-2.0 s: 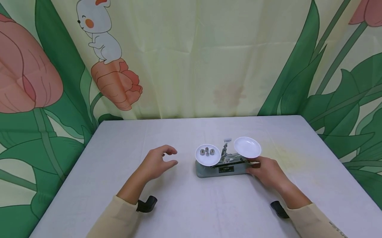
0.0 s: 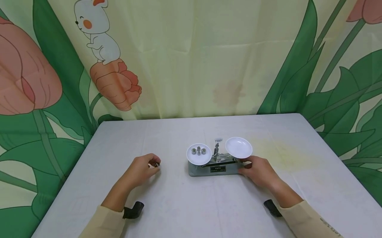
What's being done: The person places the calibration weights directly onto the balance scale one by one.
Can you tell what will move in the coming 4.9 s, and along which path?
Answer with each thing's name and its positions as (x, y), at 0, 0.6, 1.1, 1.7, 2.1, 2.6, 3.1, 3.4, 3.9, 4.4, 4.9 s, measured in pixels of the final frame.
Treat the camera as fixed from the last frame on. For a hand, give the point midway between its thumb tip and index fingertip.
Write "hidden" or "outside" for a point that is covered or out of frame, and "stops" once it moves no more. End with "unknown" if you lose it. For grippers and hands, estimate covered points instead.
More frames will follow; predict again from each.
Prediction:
small silver calibration weight: (156, 165) (179, 152) (201, 146) (221, 141) (237, 141) (244, 145) (242, 144) stops
left hand: (161, 167) (184, 155) (204, 149) (226, 144) (239, 144) (246, 146) (243, 146) stops

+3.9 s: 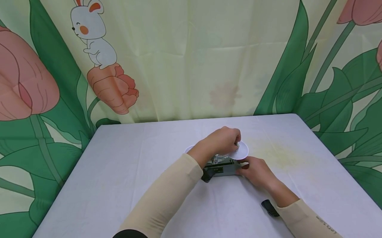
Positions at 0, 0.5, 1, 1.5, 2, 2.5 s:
left hand: (240, 145) (239, 146) (239, 146) (237, 142) (224, 139) (205, 143)

